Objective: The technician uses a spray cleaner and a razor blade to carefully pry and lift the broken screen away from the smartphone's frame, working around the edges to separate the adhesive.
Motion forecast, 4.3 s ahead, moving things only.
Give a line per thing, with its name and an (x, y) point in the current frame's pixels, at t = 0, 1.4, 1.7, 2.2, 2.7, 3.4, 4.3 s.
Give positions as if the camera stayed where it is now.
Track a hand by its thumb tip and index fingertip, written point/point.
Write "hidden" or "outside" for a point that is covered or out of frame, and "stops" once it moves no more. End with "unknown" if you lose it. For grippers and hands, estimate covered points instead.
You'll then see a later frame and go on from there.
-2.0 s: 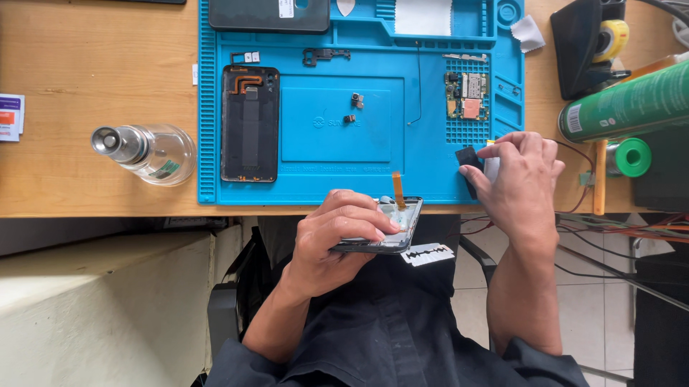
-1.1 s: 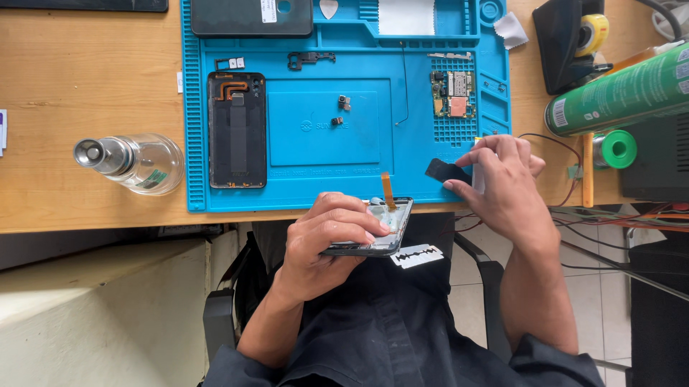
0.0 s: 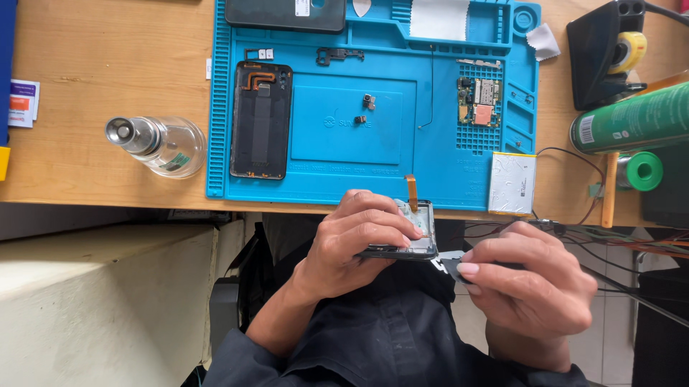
smartphone screen and frame assembly: (396, 233) (406, 232) (409, 231) (410, 230) (409, 230) (395, 228) (383, 222)
double-edge razor blade: (445, 259) (448, 263) hidden hidden hidden (517, 263) hidden
thin dark plastic pry card: (465, 269) (470, 271) (468, 267) (465, 260) (459, 257) (470, 251) (434, 248)
left hand: (405, 254)/(406, 244) (414, 247)/(414, 243) (415, 248)/(417, 243) (418, 247)/(420, 241) (416, 246)/(417, 241) (407, 243)/(405, 237) (382, 242)/(376, 230)
right hand: (465, 277)/(466, 269) (467, 261)/(458, 262) (467, 255)/(456, 257) (463, 254)/(466, 249) (470, 257)/(462, 254) (536, 278)/(511, 273) (547, 83)/(549, 88)

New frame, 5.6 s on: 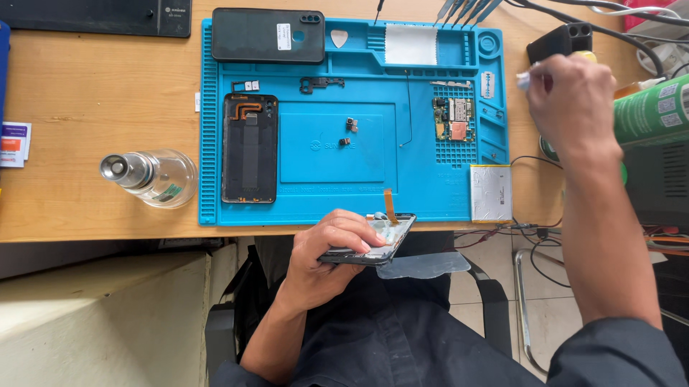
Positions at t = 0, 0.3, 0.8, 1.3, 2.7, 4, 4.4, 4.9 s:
smartphone screen and frame assembly: (369, 241) (370, 240) (372, 243) (372, 244) (407, 259) (374, 295) (375, 290) (373, 281)
thin dark plastic pry card: (424, 266) (430, 266) (432, 268) (435, 268) (463, 255) (438, 261) (438, 257) (433, 253)
small white wiping cloth: (524, 81) (533, 111) (488, 86) stops
left hand: (373, 260)/(367, 250) (377, 259)/(372, 250) (379, 263)/(374, 252) (380, 263)/(376, 252) (406, 276)/(415, 249) (344, 245)/(406, 251) (343, 239)/(405, 244) (336, 235)/(400, 239)
right hand: (534, 76)/(533, 74) (548, 131)/(532, 110) (506, 99)/(499, 73) (500, 95)/(489, 81) (445, 257)/(460, 252) (409, 252)/(412, 242) (410, 245)/(412, 238) (401, 246)/(401, 234)

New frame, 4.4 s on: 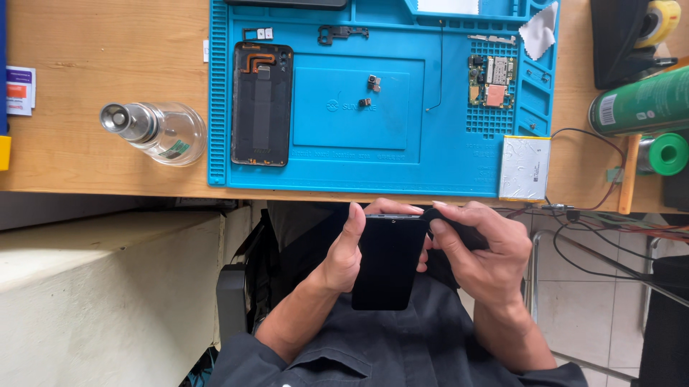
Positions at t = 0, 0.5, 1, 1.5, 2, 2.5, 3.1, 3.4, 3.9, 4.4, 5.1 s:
smartphone screen and frame assembly: (389, 262) (386, 254) (409, 243) (409, 182) (404, 180) (398, 179) (387, 232) (384, 241) stops
thin dark plastic pry card: (461, 232) (455, 228) hidden hidden hidden hidden (450, 208) (446, 215) (445, 217) stops
left hand: (357, 206)/(425, 216) (350, 202)/(420, 210) (425, 280)/(441, 223) (423, 194)/(418, 178) (409, 194)/(403, 179) (391, 208)/(399, 164) (362, 182)/(399, 193) (351, 189)/(371, 193) (364, 177)/(392, 202) (359, 176)/(384, 203) (355, 180)/(375, 205)
right hand: (430, 218)/(434, 210) (419, 218)/(421, 205) (450, 231)/(463, 225) (430, 184)/(426, 190) (427, 183)/(421, 190) (439, 176)/(441, 180) (427, 198)/(432, 185) (422, 207)/(426, 194) (422, 210)/(429, 196) (418, 213)/(425, 200) (415, 210)/(422, 198)

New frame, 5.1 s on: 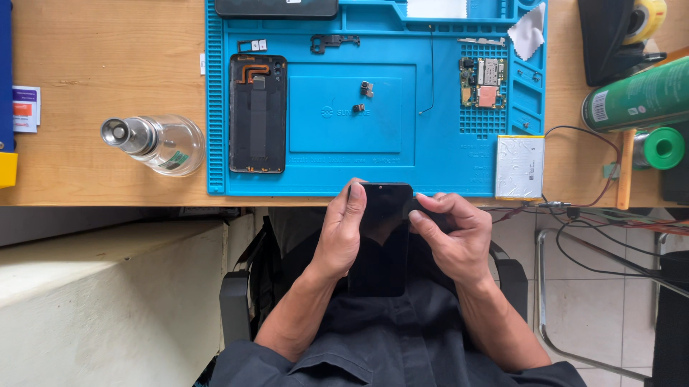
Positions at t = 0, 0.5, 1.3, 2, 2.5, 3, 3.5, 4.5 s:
left hand: (352, 185)/(372, 208) (355, 183)/(375, 208) (335, 181)/(388, 175) (341, 169)/(395, 172) (342, 167)/(397, 169) (344, 167)/(402, 171) (355, 166)/(412, 173) (348, 158)/(410, 165)

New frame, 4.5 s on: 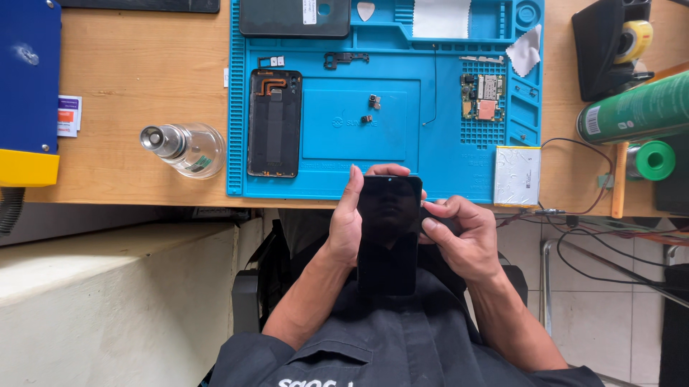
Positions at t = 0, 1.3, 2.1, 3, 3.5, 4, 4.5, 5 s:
thin dark plastic pry card: (448, 225) (450, 226) (450, 229) (452, 232) (453, 235) (449, 239) stops
right hand: (423, 221)/(428, 213) (420, 223)/(425, 211) (420, 226)/(424, 214) (425, 231)/(428, 218) (423, 231)/(429, 218) (419, 235)/(427, 224) stops

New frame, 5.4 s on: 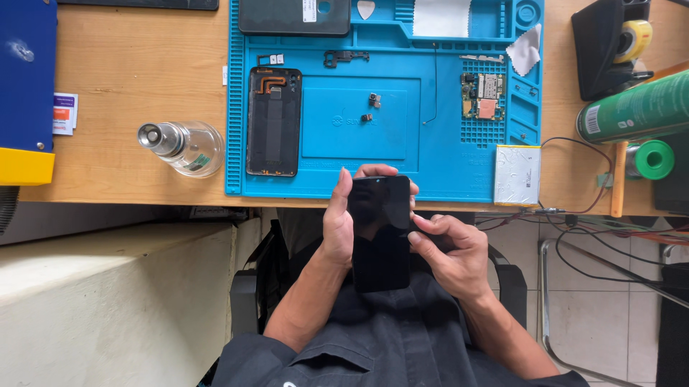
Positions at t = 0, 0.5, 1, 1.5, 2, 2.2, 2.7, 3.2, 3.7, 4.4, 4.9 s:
smartphone screen and frame assembly: (381, 233) (384, 237) (382, 234) (382, 236) (378, 234) (375, 236) (376, 235) (370, 240) (409, 217) (396, 207) (391, 219)
thin dark plastic pry card: (439, 241) (443, 244) (442, 246) (440, 245) (436, 246) (434, 249) (434, 247) (429, 266) (466, 242) (458, 235) (453, 231)
left hand: (347, 166)/(398, 172) (347, 171)/(398, 175) (347, 166)/(398, 170) (348, 167)/(400, 172) (345, 166)/(399, 171) (343, 166)/(396, 173) (342, 167)/(396, 174) (315, 187)/(367, 191) (383, 220)/(361, 201) (376, 207)/(356, 190) (342, 170)/(377, 151)
right hand: (409, 235)/(415, 223) (413, 240)/(418, 226) (412, 243)/(418, 228) (407, 242)/(414, 230) (405, 243)/(411, 230) (406, 245)/(411, 235) (404, 244)/(409, 234) (415, 277)/(425, 276) (438, 227)/(448, 228) (442, 205)/(446, 209) (431, 214)/(432, 236)

